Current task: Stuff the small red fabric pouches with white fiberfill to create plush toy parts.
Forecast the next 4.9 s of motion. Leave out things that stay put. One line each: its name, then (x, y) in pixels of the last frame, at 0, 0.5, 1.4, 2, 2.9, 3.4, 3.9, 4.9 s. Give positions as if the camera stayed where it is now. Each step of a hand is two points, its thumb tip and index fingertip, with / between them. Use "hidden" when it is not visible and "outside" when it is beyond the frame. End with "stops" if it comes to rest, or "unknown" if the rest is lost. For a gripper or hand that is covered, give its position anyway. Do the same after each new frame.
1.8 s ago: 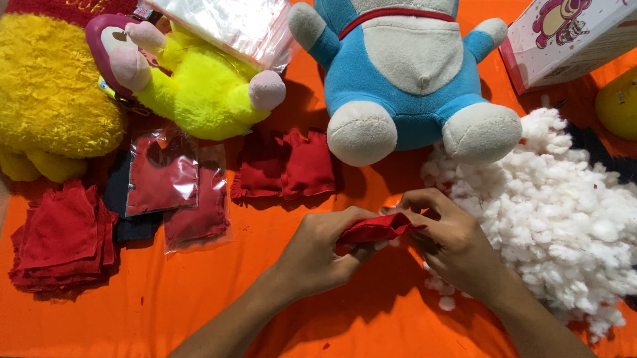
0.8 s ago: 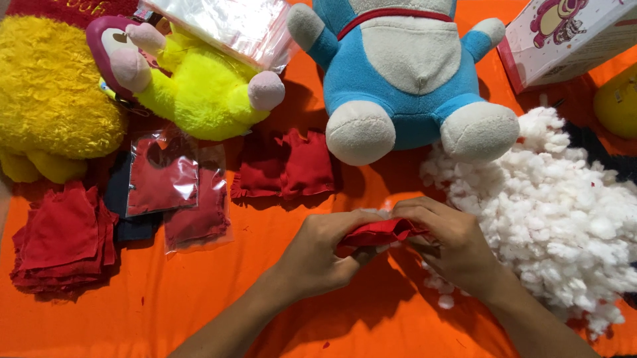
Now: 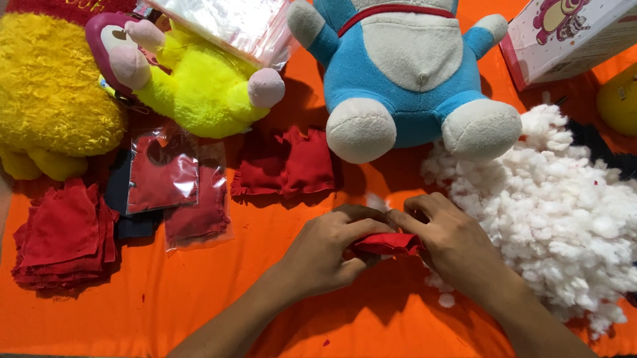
small red fabric pouch: (384, 244) (383, 241) (385, 239) (372, 221) (383, 237) (384, 236) (380, 236) (379, 226)
left hand: (373, 255)/(393, 230) (374, 255)/(392, 230) (380, 253)/(392, 225) (381, 238)/(382, 205) (383, 246)/(385, 217) (379, 245)/(386, 219) (382, 246)/(384, 217) (377, 235)/(384, 219)
right hand: (422, 233)/(394, 211) (409, 226)/(391, 211) (430, 208)/(417, 199) (424, 211)/(423, 201) (415, 240)/(415, 228) (406, 257)/(400, 243) (384, 262)/(374, 234) (415, 251)/(402, 226)

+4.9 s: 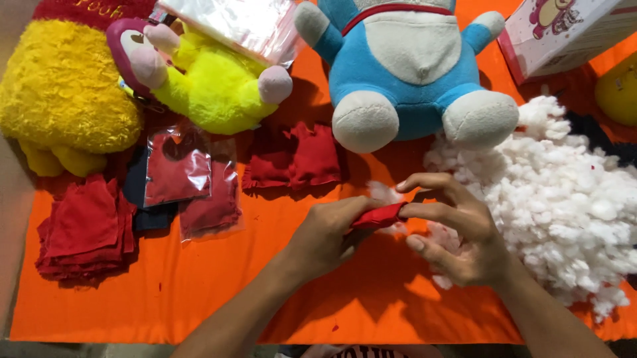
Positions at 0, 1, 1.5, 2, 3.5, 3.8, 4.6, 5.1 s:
small red fabric pouch: (378, 216) (378, 220) (380, 225) (377, 223) (383, 228) (384, 230) (378, 225) (378, 219)
left hand: (377, 225)/(383, 210) (383, 233)/(385, 206) (379, 235)/(386, 210) (378, 233)/(385, 208) (382, 239)/(390, 211) (382, 242)/(391, 213) (383, 238)/(387, 208) (384, 234)/(387, 209)
right hand: (412, 238)/(400, 214) (397, 227)/(402, 219) (401, 225)/(391, 205) (409, 219)/(391, 197) (402, 221)/(395, 204) (397, 228)/(391, 214) (443, 203)/(418, 192) (436, 197)/(438, 182)

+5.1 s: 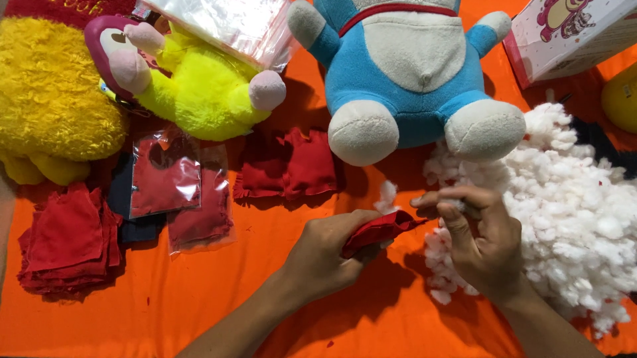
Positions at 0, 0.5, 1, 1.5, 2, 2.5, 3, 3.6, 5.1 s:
small red fabric pouch: (378, 231) (381, 241) (384, 243) (385, 243) (386, 244) (386, 244) (386, 241) (380, 232) (385, 236)
left hand: (385, 247)/(388, 221) (389, 258)/(397, 230) (386, 258)/(396, 228) (383, 255)/(395, 227) (383, 255)/(393, 233) (382, 251)/(392, 234) (385, 249)/(395, 227) (381, 246)/(388, 219) (382, 253)/(392, 225)
right hand: (442, 210)/(444, 193) (412, 242)/(416, 221) (407, 264)/(404, 246) (403, 260)/(398, 244) (402, 261)/(404, 247) (401, 258)/(397, 246) (397, 256)/(384, 238) (393, 241)/(391, 214) (418, 228)/(399, 205)

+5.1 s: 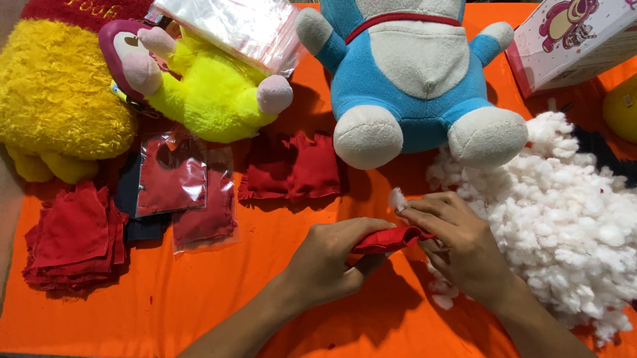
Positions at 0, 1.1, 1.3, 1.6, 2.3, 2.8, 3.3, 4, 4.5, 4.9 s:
small red fabric pouch: (388, 239) (391, 251) (394, 258) stops
small clump of white fiberfill: (398, 201) (400, 214) (397, 212) (401, 216) (390, 213) (400, 223) stops
white fiberfill tuft: hidden hidden hidden hidden (408, 211) (424, 209) (427, 209) (402, 236) (428, 211) (410, 230)
left hand: (384, 255)/(395, 228) (392, 263)/(400, 245) (385, 269)/(406, 244) (393, 268)/(402, 240) (392, 273)/(404, 241) (389, 266)/(399, 239) (388, 267)/(400, 240) (390, 266)/(407, 239) (386, 271)/(399, 243) (383, 267)/(399, 241)
right hand: (420, 232)/(402, 209) (404, 230)/(410, 226) (399, 231)/(398, 216) (406, 252)/(399, 222) (400, 238)/(411, 225) (429, 220)/(432, 222) (440, 213)/(459, 218) (409, 240)/(404, 232) (433, 221)/(442, 223) (413, 239)/(398, 219)

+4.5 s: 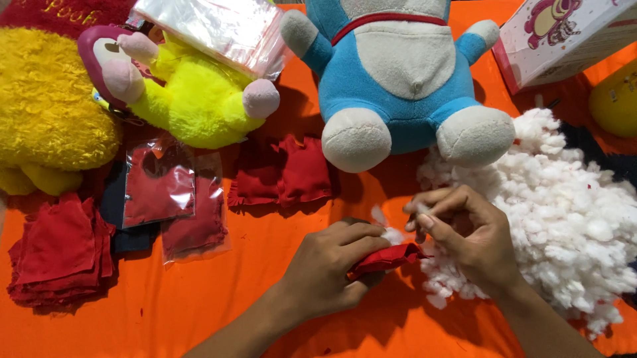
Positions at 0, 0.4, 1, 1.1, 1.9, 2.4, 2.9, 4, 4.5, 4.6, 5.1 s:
small red fabric pouch: (384, 260) (384, 256) (383, 261) (385, 261) (377, 245) (376, 238) (366, 227) (359, 228) (380, 256) stops
white fiberfill tuft: (418, 209) (401, 228) (401, 225) (410, 210) (416, 209) (420, 208) hidden (421, 217) (412, 247) (409, 246) hidden
left hand: (377, 271)/(389, 243) (374, 266)/(390, 240) (375, 269)/(388, 252) (377, 269)/(385, 255) (372, 259)/(381, 231) (387, 247)/(380, 221) (378, 239)/(371, 215) (365, 242)/(361, 213) (391, 271)/(386, 245) (392, 274)/(387, 246) (387, 269)/(378, 249)
right hand: (423, 219)/(432, 221) (403, 237)/(389, 218) (409, 224)/(401, 221) (422, 215)/(418, 204) (416, 219)/(405, 201) (433, 214)/(413, 186) (410, 219)/(403, 207) (421, 228)/(428, 218) (414, 252)/(426, 240) (412, 253)/(427, 240) (409, 249)/(402, 245)

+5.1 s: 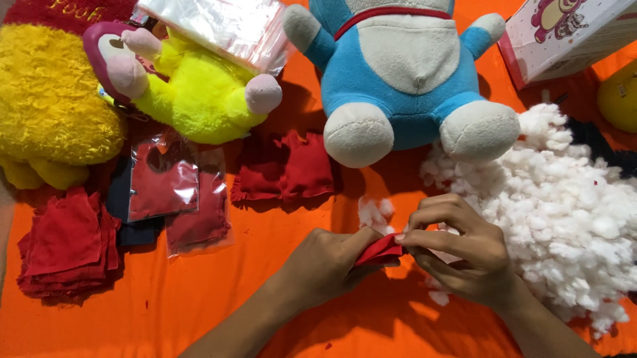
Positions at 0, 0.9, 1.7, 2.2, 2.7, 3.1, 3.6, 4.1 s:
small red fabric pouch: (379, 251) (379, 255) (380, 251) (375, 243) stops
left hand: (387, 264)/(378, 243) (390, 268)/(372, 253) (377, 266)/(385, 235) (382, 255)/(379, 228) (383, 250)/(384, 228) (383, 250)/(386, 219) (384, 253)/(387, 228) (377, 253)/(386, 223)
right hand: (409, 243)/(401, 239) (401, 259)/(399, 250) (396, 268)/(398, 252) (391, 260)/(383, 245) (410, 259)/(399, 244) (407, 252)/(397, 236) (400, 260)/(387, 249) (389, 266)/(388, 259)

